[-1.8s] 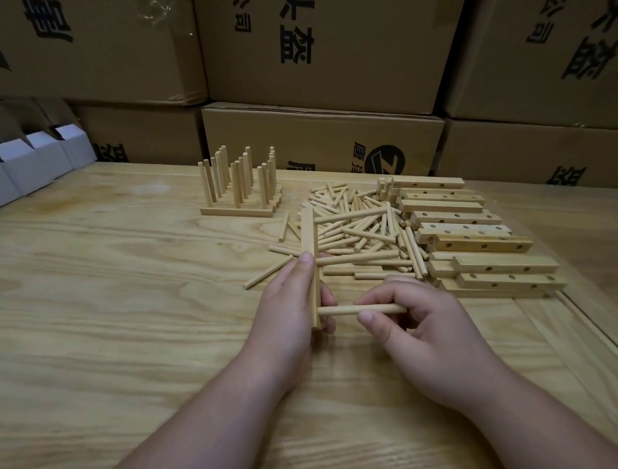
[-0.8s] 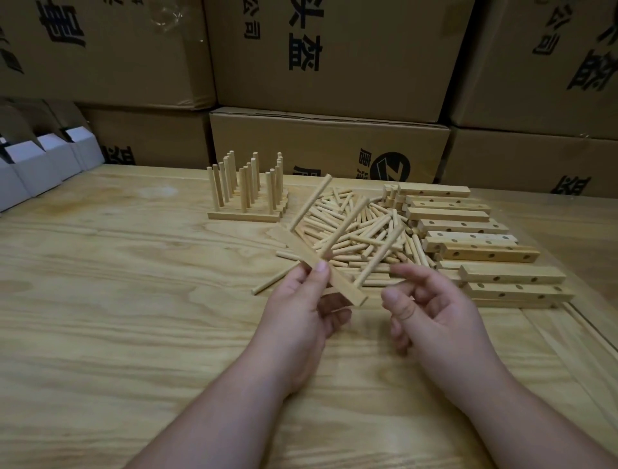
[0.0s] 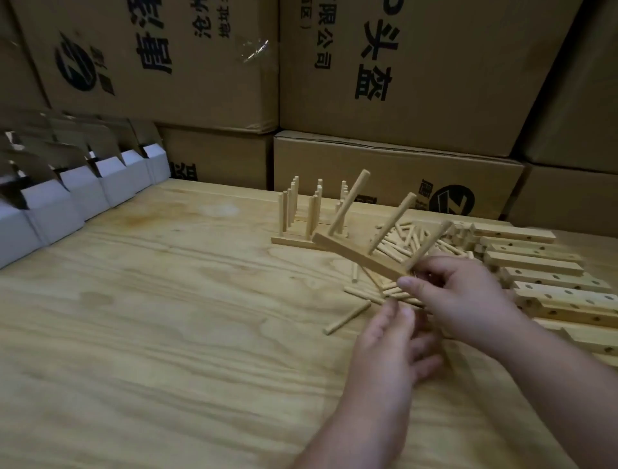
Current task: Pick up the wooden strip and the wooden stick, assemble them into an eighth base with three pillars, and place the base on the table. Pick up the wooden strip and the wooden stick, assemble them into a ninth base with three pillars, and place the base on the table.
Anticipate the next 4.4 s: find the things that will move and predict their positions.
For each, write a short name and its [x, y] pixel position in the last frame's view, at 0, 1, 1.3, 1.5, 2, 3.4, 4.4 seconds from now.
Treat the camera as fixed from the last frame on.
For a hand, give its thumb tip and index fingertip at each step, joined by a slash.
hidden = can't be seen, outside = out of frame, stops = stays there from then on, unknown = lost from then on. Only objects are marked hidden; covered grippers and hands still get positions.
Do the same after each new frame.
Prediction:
wooden strip base with pegs: [367, 259] [304, 248] [304, 248] [305, 248] [304, 248] [312, 251] [312, 251]
wooden stick: [428, 246] [337, 227] [338, 229] stops
left hand: [406, 307]/[409, 297] [412, 317]/[416, 305] [414, 315]/[410, 295] [413, 314]/[408, 295] [416, 318]/[408, 291] [418, 316]/[442, 322] [448, 346]/[467, 353]
right hand: [398, 280]/[398, 275] [333, 253]/[338, 251] [334, 251]/[341, 252] [332, 250]/[340, 247] [332, 251]/[340, 248] [560, 327]/[549, 325] [614, 349]/[589, 324]

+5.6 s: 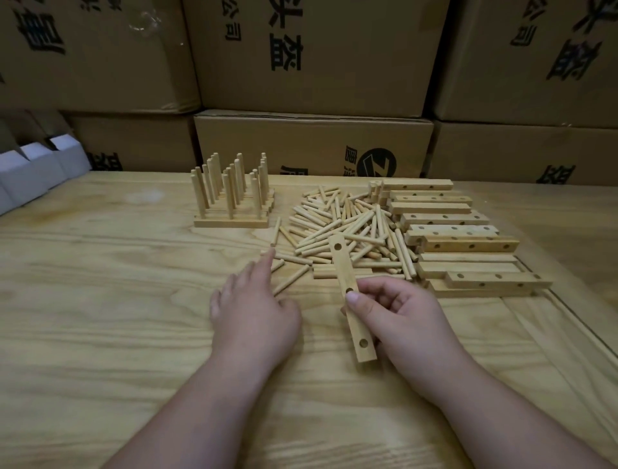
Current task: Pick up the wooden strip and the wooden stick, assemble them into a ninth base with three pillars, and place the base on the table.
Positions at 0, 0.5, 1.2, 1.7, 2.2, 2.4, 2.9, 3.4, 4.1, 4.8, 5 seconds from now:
wooden strip with holes: [351, 297] [350, 297] [280, 288] [281, 288] [280, 297] [288, 297] [296, 312] [301, 325] [303, 329] [312, 333] [307, 329]
wooden stick: hidden hidden [317, 308] [324, 306] [336, 324] [356, 287] [361, 281] [365, 285] [366, 285] [372, 289] [371, 288]
wooden stick: [291, 280] [312, 293] [319, 302] stops
left hand: [283, 298]/[270, 247] [304, 289]/[309, 278] [264, 254]/[293, 259] [279, 251]/[299, 255] [267, 252]/[295, 256] [281, 253]/[302, 255] [306, 261]/[320, 259] [318, 272]/[326, 278] [328, 276]/[330, 281] [338, 282]/[340, 285] [332, 267]/[341, 297]
right hand: [347, 296]/[348, 287] [344, 297]/[346, 292] [362, 329]/[307, 289] [349, 331]/[303, 307] [333, 323]/[326, 322] [349, 289]/[342, 282] [354, 287]/[351, 276] [356, 291]/[360, 284] [361, 280]/[359, 281] [359, 292]/[354, 278] [359, 291]/[355, 276]

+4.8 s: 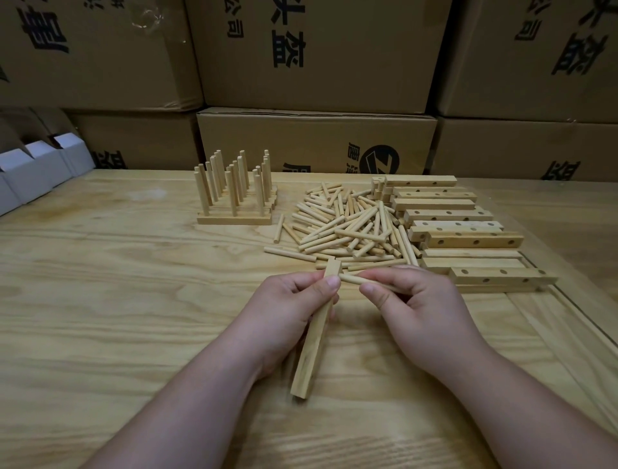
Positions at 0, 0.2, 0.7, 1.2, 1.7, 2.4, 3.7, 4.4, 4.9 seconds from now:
wooden strip with holes: [317, 328] [312, 324] [312, 337] [315, 334] [285, 271] [297, 275] [314, 290] [316, 289] [319, 292]
wooden stick: [377, 284] [376, 283] [373, 290] [377, 288] [303, 205] [331, 212] [371, 247] [372, 246] [377, 252]
wooden stick: [325, 295] [325, 295] [325, 295] [325, 295] [325, 295] [345, 272] [360, 292] [362, 292] [362, 297]
left hand: [342, 277]/[344, 280] [336, 262]/[346, 292] [335, 258]/[350, 289] [335, 258]/[349, 282] [273, 243]/[305, 252] [285, 241]/[317, 253] [325, 255]/[339, 261] [322, 254]/[341, 261] [328, 258]/[340, 282]
right hand: [363, 287]/[358, 273] [363, 286]/[359, 271] [360, 285]/[354, 281] [364, 279]/[360, 289] [324, 325]/[310, 291] [353, 282]/[344, 273] [356, 290]/[348, 288] [347, 295]/[345, 289] [349, 292]/[345, 301]

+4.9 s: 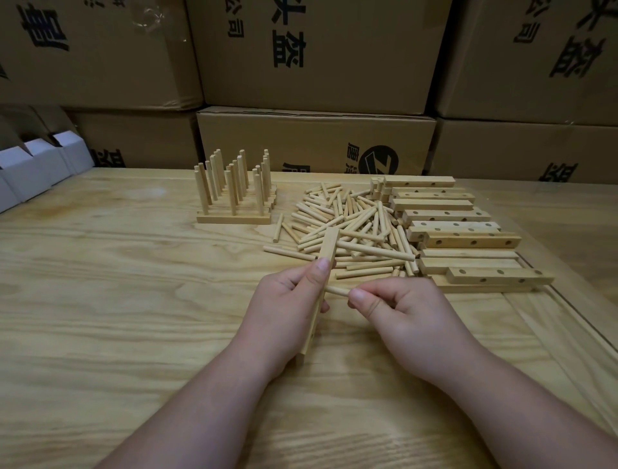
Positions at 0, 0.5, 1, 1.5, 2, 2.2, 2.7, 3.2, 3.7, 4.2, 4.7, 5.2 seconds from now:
wooden strip with holes: [318, 291] [318, 271] [305, 263] [309, 265] [305, 263] [306, 263] [294, 255] [309, 263] [301, 266] stops
wooden stick: [376, 251] [359, 220] [328, 203] [333, 206] [327, 200] [327, 201] [324, 191] [360, 220] [348, 218] [348, 220] [351, 222] [352, 224]
wooden stick: [361, 296] [364, 260] [343, 237] [347, 240] [342, 235] [343, 235] [334, 233] [355, 265] [350, 260] [350, 263] [350, 265] [351, 268]
wooden stick: hidden [398, 291] [398, 291] [399, 290] [400, 273] [390, 261] [358, 274] [344, 304] [344, 308] [345, 313] stops
left hand: [327, 257]/[339, 282] [323, 263]/[334, 260] [309, 256]/[317, 258] [309, 256]/[324, 255] [306, 255]/[313, 250] [307, 255]/[314, 249] [287, 244]/[305, 241] [301, 247]/[312, 250] [285, 246]/[314, 285] [288, 249]/[310, 286] [295, 247]/[309, 285] [305, 253]/[314, 276]
right hand: [348, 291]/[343, 300] [414, 249]/[405, 244] [372, 287]/[408, 315] [388, 299]/[413, 319] [398, 288]/[411, 310] [389, 278]/[384, 300] [370, 290]/[361, 275] [346, 312]/[340, 300] [346, 311]/[337, 310] [331, 330]/[325, 328] [329, 321]/[322, 336] [326, 316]/[324, 331]

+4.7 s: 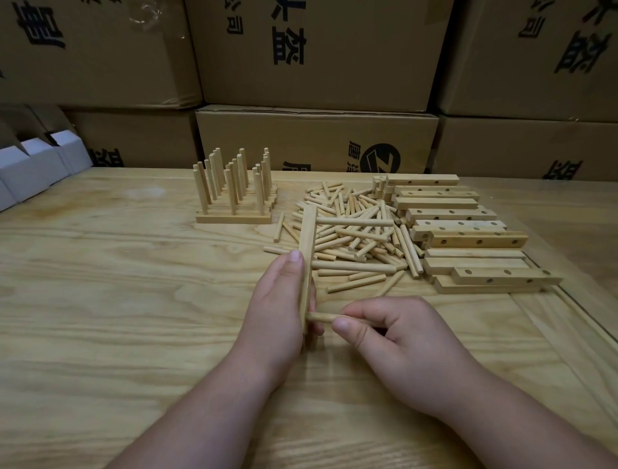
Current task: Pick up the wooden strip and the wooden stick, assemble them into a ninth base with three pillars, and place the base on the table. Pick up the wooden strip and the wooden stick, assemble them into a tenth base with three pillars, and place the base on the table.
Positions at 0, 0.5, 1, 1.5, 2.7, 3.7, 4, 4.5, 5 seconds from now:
wooden strip with holes: [306, 268] [307, 268] [303, 267] [311, 262] [305, 253] [230, 229] stops
wooden stick: [354, 221] [356, 224] [351, 218] [363, 219] [297, 182] [194, 198] stops
wooden stick: [353, 266] [355, 268] [352, 264] [359, 270] [334, 215] [227, 199] stops
wooden stick: [348, 320] [347, 321] [348, 319] [350, 324] [373, 250] [261, 203] [263, 201] [257, 199] [257, 197]
left hand: [296, 247]/[312, 286] [307, 253]/[316, 277] [306, 251]/[318, 273] [312, 257]/[323, 268] [314, 252]/[319, 245] [304, 252]/[288, 237] [297, 250]/[294, 241] [302, 248]/[285, 237] [312, 255]/[331, 261]
right hand: [332, 324]/[326, 340] [329, 319]/[328, 334] [327, 322]/[328, 335] [331, 314]/[339, 348] [371, 289]/[375, 259] [263, 228]/[265, 223] [262, 226]/[267, 226] [259, 222]/[265, 223] [385, 246]/[383, 255]

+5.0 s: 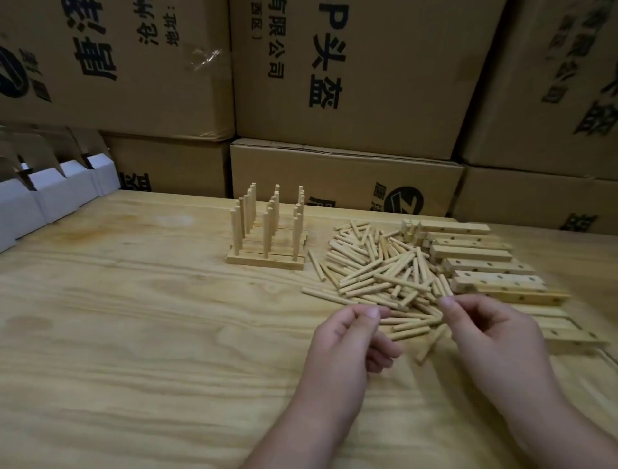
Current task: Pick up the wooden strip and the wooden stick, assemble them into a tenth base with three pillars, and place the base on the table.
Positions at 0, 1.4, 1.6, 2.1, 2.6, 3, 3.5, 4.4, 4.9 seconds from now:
wooden strip with holes: [560, 337] [563, 349] [540, 316] [418, 329] [355, 324] [354, 322] [344, 327] [354, 333] [358, 333]
wooden stick: [432, 342] [432, 342] [432, 342] hidden hidden hidden [424, 307] [415, 295] [412, 295]
left hand: [371, 308]/[390, 317] [373, 323]/[402, 338] [381, 319]/[396, 321] [415, 341]/[425, 313] [344, 293]/[372, 297] [344, 291]/[369, 296] [333, 290]/[360, 297] [337, 294]/[364, 300] [344, 294]/[369, 294]
right hand: [441, 302]/[439, 312] [528, 356]/[514, 331] [499, 323]/[506, 315] [429, 325]/[425, 300] [416, 324]/[415, 327] [417, 357]/[428, 363] [407, 340]/[410, 342] [411, 326]/[416, 316] [417, 322]/[409, 314]

